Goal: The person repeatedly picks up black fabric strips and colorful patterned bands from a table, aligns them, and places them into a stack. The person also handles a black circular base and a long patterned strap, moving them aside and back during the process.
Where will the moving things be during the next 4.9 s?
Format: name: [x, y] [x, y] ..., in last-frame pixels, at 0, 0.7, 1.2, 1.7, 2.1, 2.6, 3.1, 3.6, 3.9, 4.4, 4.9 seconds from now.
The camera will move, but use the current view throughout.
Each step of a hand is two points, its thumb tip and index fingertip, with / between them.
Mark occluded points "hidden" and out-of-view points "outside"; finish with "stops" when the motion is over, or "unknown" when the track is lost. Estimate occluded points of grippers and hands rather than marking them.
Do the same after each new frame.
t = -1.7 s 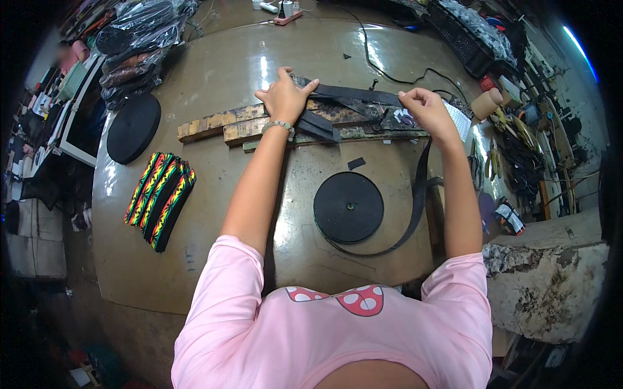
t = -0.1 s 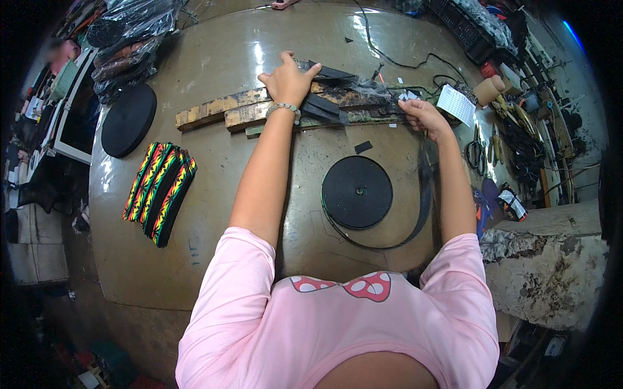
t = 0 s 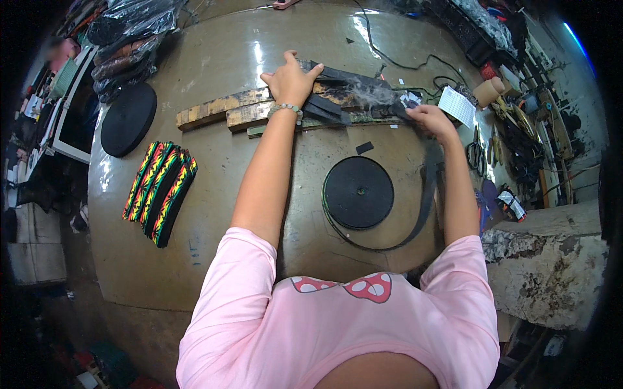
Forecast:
long black strap with colorful patterned side: [429, 180] [380, 145] [424, 193] [419, 180] [421, 176] [389, 150] [392, 126] [423, 151] [421, 153] [422, 152] [444, 173]
left hand: [322, 69]/[292, 55] [322, 70]/[288, 52] [320, 70]/[289, 51] [320, 71]/[291, 51] [321, 71]/[295, 50] [315, 78]/[296, 53] [319, 70]/[288, 56] [317, 71]/[286, 55] [317, 72]/[285, 57] [318, 72]/[285, 56] [297, 70]/[279, 47]
right hand: [409, 107]/[417, 119] [326, 67]/[331, 67] [400, 96]/[407, 107] [398, 100]/[405, 111] [401, 99]/[407, 110] [335, 60]/[340, 62] [341, 62]/[354, 62] [399, 95]/[403, 106] [397, 99]/[402, 112] [396, 100]/[403, 113] [433, 103]/[432, 113]

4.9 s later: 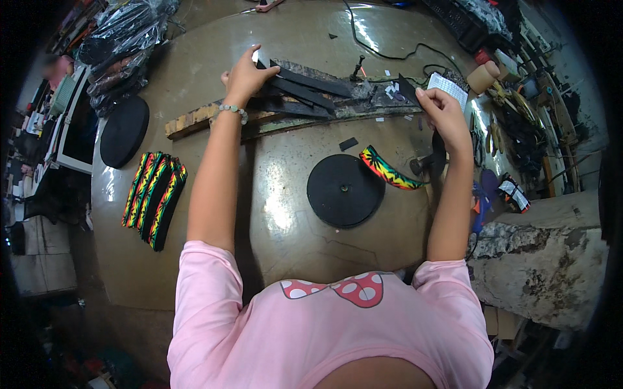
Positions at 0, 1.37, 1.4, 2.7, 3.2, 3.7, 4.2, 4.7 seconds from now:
long black strap with colorful patterned side: [434, 165] [449, 155] [449, 155] [474, 176] [392, 134] [394, 138] [400, 129] [406, 129]
bunch of cut black strips: [297, 95] [302, 90] [302, 90] [282, 167] stops
left hand: [278, 71]/[260, 50] [226, 66]/[221, 64] [223, 54]/[219, 54] [267, 174]/[265, 152] [342, 42]/[328, 34] [294, 64]/[284, 57] [295, 67]/[272, 61] [296, 67]/[272, 60]
right hand: [416, 91]/[417, 102] [437, 77]/[433, 88] [439, 77]/[435, 88] [537, 111]/[525, 88] [380, 92]/[363, 75] [394, 93]/[390, 92] [383, 73]/[381, 80] [392, 82]/[398, 89]

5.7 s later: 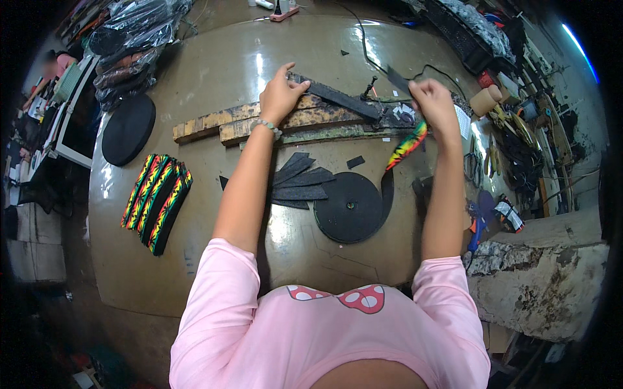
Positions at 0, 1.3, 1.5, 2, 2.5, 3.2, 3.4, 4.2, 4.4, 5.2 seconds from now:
long black strap with colorful patterned side: [413, 139] [406, 151] [406, 150] [406, 152] [338, 132] [415, 142] [405, 150] [404, 150] [414, 142] [371, 149]
bunch of cut black strips: [336, 97] [339, 104] [339, 104] [339, 100] [313, 100] [334, 110] [333, 109] [333, 105] [335, 104] [323, 105]
right hand: [402, 85]/[405, 93] [392, 113]/[397, 120] [391, 114]/[397, 120] [393, 118]/[398, 125] [322, 75]/[327, 81] [396, 101]/[400, 109] [390, 112]/[394, 120] [390, 114]/[393, 120] [402, 100]/[407, 106] [338, 78]/[344, 76]

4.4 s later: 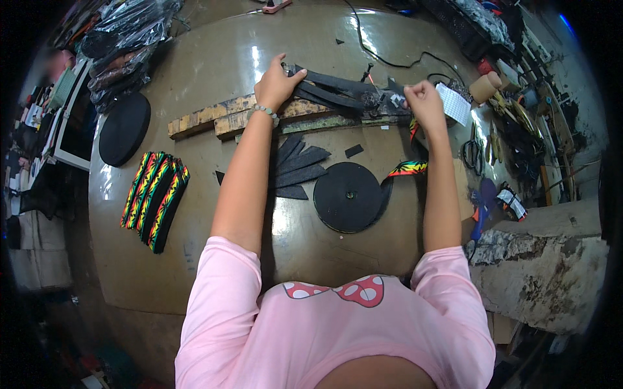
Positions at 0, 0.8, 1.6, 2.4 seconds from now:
long black strap with colorful patterned side: [414, 129] [370, 137] [404, 147] [401, 150]
right hand: [399, 87]/[405, 93] [334, 67]/[339, 64] [384, 99]/[391, 109] [384, 102]/[388, 110]

